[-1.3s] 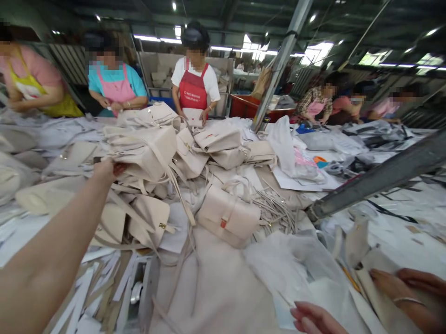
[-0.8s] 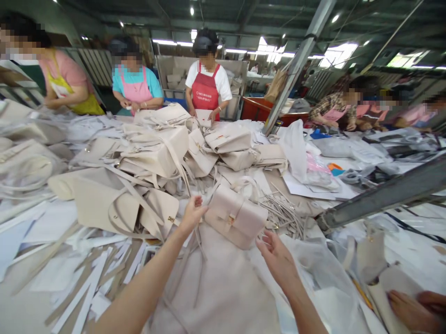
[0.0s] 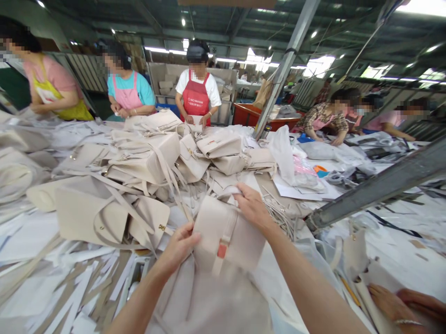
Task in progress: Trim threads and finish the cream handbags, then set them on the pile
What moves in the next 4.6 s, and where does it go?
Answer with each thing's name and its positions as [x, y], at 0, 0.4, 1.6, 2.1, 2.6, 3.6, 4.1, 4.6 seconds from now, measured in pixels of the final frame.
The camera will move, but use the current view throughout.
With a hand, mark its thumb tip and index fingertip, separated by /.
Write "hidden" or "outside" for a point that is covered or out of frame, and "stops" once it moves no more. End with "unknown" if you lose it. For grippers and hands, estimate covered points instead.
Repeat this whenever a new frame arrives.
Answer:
cream handbag with red-tabbed clasp: [229, 236] [207, 286] hidden hidden [215, 266] hidden hidden [209, 281]
left hand: [204, 235]/[206, 233] [181, 277]/[181, 250] unknown
right hand: [236, 193]/[230, 195] [216, 253]/[210, 257] unknown

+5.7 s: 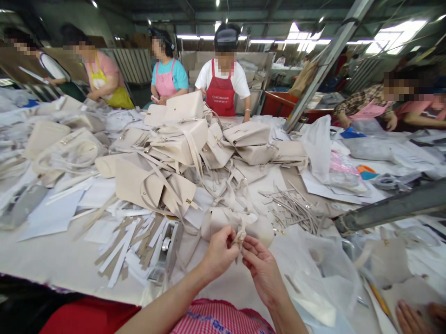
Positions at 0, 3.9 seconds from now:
left hand: [238, 246]/[233, 244] [239, 228]/[235, 233]
right hand: [241, 248]/[242, 237] [222, 275]/[222, 277]

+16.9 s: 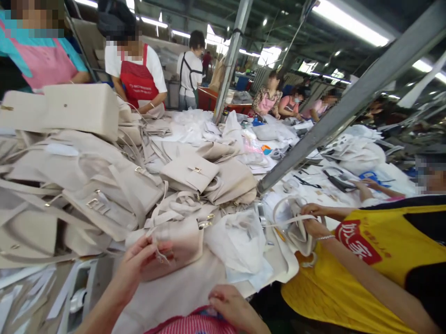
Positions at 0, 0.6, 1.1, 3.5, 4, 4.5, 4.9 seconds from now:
cream handbag with red-tabbed clasp: [167, 247] [173, 244] [177, 244] [177, 246] [174, 241] [170, 243] [171, 248]
translucent white wrapping bag: [237, 241] [237, 241] [227, 227] [235, 211] [236, 214] stops
left hand: [161, 244]/[162, 242] [164, 239]/[160, 240] [161, 233]/[153, 236] [160, 233]/[154, 235] [157, 228]/[153, 232] [157, 231]/[152, 235] [158, 233]/[152, 236]
right hand: [214, 301]/[209, 307] [268, 244]/[267, 241] [237, 220]/[231, 226] [228, 229]/[232, 220] unknown

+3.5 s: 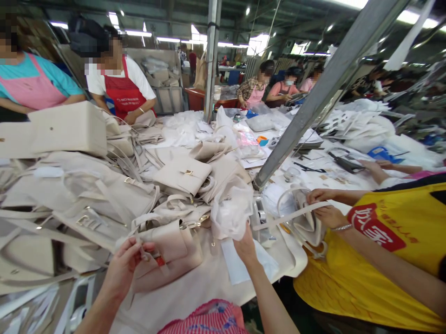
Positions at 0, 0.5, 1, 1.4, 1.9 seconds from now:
cream handbag with red-tabbed clasp: [166, 255] [164, 250] [158, 252] [159, 258] [153, 265]
left hand: [146, 244]/[141, 246] [143, 240]/[142, 243] [143, 242]/[140, 246] [144, 244]/[140, 247] [141, 253]/[139, 256]

